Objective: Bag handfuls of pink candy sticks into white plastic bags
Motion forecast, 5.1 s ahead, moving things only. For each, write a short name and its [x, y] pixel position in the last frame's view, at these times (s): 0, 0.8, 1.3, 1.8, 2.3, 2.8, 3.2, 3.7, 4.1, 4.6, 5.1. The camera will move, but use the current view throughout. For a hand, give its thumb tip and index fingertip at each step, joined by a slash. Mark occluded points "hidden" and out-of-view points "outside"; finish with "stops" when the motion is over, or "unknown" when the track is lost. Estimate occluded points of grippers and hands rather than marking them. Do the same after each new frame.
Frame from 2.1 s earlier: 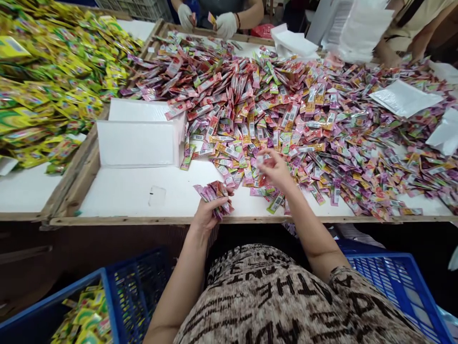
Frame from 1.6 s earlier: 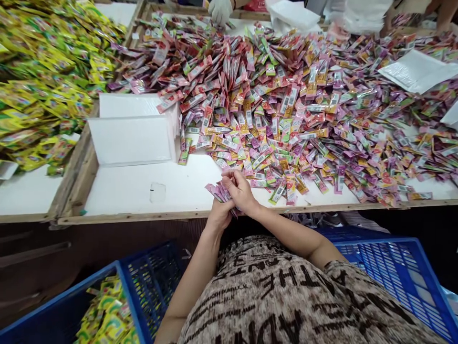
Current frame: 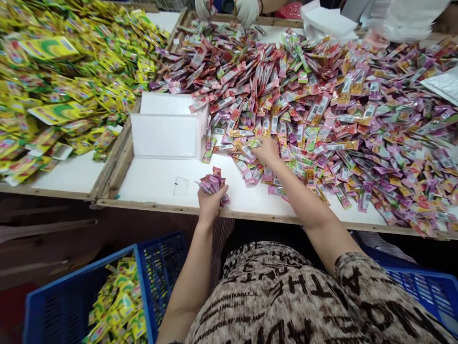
bunch of pink candy sticks: [213, 184] [213, 185] [215, 183] [214, 185] [215, 185] [225, 195] [228, 196] [200, 186] stops
left hand: [227, 185]/[220, 180] [228, 185]/[219, 180] [229, 184]/[220, 180] [228, 186]/[220, 181] [230, 188]/[223, 183] [241, 196]/[235, 184] [241, 201]/[239, 184] [214, 185]/[210, 180] [211, 186]/[209, 178] stops
right hand: [249, 151]/[253, 149] [297, 159]/[300, 157] [308, 160]/[308, 152] [297, 168]/[299, 160] [301, 161]/[307, 156] [238, 183]/[243, 179] [226, 190]/[230, 171] [273, 155]/[279, 157] [277, 141]/[288, 138] [260, 164]/[270, 159] [305, 195]/[314, 195]

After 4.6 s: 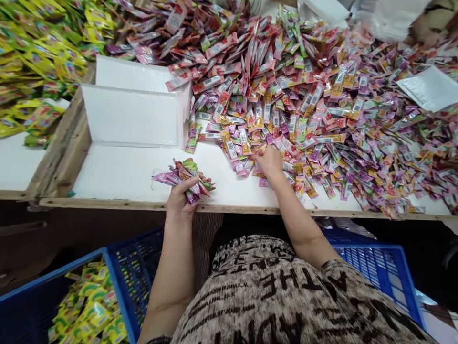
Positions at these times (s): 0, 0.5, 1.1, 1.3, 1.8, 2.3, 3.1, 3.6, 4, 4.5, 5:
bunch of pink candy sticks: [186, 179] [186, 180] [212, 187] [242, 191] [249, 193] [233, 182] [241, 179] [273, 173] [318, 176] [264, 196] [264, 197]
white plastic bag: [132, 118] [132, 118] [132, 118] [132, 118] [132, 118] [132, 118] [132, 118] [137, 116] [207, 181] [214, 200] [229, 176]
left hand: [198, 180]/[196, 169] [199, 180]/[194, 170] [228, 193]/[225, 175] [255, 198]/[255, 185] [264, 204]/[256, 177] [250, 185]/[236, 169] [254, 192]/[246, 170] [179, 123]/[171, 124] [222, 192]/[221, 187] [247, 190]/[249, 192] [252, 195]/[256, 191]
right hand: [252, 156]/[262, 151] [297, 187]/[304, 187] [302, 168]/[306, 163] [292, 170]/[294, 161] [257, 178]/[254, 173] [240, 191]/[243, 166] [241, 191]/[247, 174] [264, 177]/[267, 167] [300, 181]/[308, 167] [272, 197]/[265, 186] [266, 192]/[262, 189]

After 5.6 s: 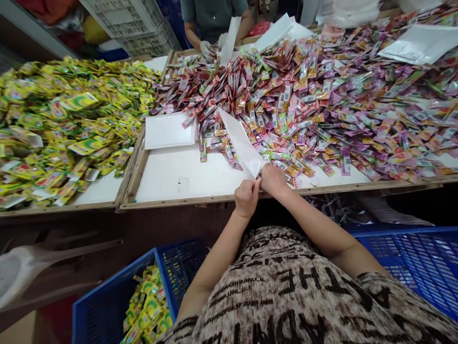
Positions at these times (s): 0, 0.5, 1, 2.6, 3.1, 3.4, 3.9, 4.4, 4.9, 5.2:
bunch of pink candy sticks: [262, 178] [259, 179] [227, 195] hidden hidden hidden hidden hidden hidden hidden
white plastic bag: [241, 143] [238, 151] [213, 163] [251, 185] [251, 186] [257, 185] [258, 183] [267, 187] [269, 183] [272, 183]
left hand: [258, 182]/[255, 190] [252, 185]/[240, 166] [225, 188]/[230, 190] [270, 209]/[266, 203] [273, 209]/[270, 203] [276, 211]/[276, 208] [279, 209]/[279, 205] [269, 189]/[273, 183] [264, 211]/[275, 200] [273, 211]/[270, 190]
right hand: [259, 178]/[264, 172] [256, 185]/[262, 174] [225, 198]/[232, 185] unknown

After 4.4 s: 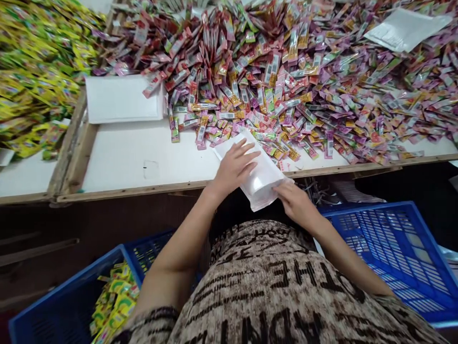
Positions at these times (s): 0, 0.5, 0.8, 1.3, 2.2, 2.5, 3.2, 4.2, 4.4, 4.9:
white plastic bag: [252, 169] [252, 166] [254, 165] [255, 168] [245, 162] [244, 163] outside hidden hidden hidden
bunch of pink and orange candy sticks: hidden hidden hidden hidden hidden hidden hidden [276, 145] [285, 138] [274, 130]
left hand: [254, 172]/[259, 165] [248, 196]/[260, 185] [257, 196]/[255, 173] [252, 193]/[262, 185] [232, 176]/[229, 185] [235, 173]/[226, 177] [233, 157]/[231, 161] [254, 161]/[259, 156] [249, 156]/[252, 151] [236, 149]/[236, 144]
right hand: [282, 195]/[270, 190] [271, 195]/[264, 197] [256, 202]/[254, 206] [320, 196]/[320, 197] [267, 171]/[276, 178] [262, 171]/[266, 172] outside [274, 158]/[278, 151] [285, 149]/[287, 143] [269, 140]/[275, 141]

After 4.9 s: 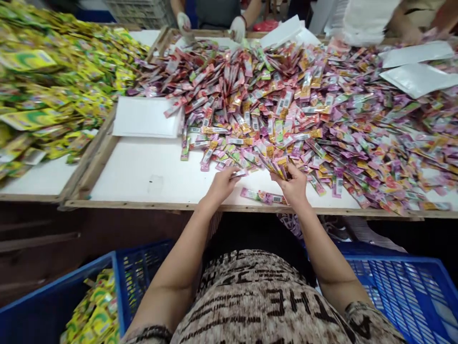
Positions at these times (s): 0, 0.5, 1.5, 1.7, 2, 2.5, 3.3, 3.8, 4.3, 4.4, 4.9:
bunch of pink and orange candy sticks: [279, 165] [257, 171] [229, 189] [222, 188] [171, 182] [165, 183] [163, 185] [166, 183] stops
left hand: [239, 178]/[239, 173] [235, 172]/[230, 162] [242, 189]/[236, 183] [229, 183]/[226, 182] [187, 176]/[183, 173] [172, 174]/[173, 172] [168, 176]/[169, 173] [171, 175]/[174, 171] stops
right hand: [273, 175]/[278, 176] [250, 181]/[255, 178] [238, 200]/[234, 187] [238, 210]/[228, 196] [264, 192]/[260, 188] [252, 162]/[254, 156] [225, 166]/[216, 160] [202, 141]/[205, 138] [201, 141]/[203, 138] [196, 149]/[194, 150] [225, 152]/[231, 151]

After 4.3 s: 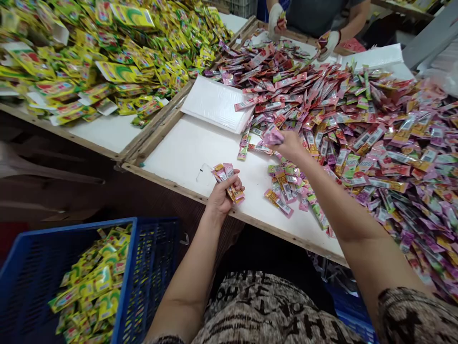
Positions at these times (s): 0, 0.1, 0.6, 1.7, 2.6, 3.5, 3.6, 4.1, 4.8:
bunch of pink and orange candy sticks: [228, 183] [229, 182] [228, 181] [228, 182] [308, 212] [302, 213] [280, 199] [226, 173] [227, 175]
left hand: [238, 177]/[237, 172] [237, 176]/[236, 172] [238, 176]/[236, 172] [237, 176]/[237, 172] [320, 228]/[312, 207] unknown
right hand: [268, 148]/[270, 146] [259, 155]/[256, 154] [293, 170]/[297, 171] [287, 153]/[287, 151] [306, 224]/[311, 212] [310, 234]/[301, 212] [309, 214]/[302, 197] [291, 148]/[292, 147] [307, 181]/[308, 175]

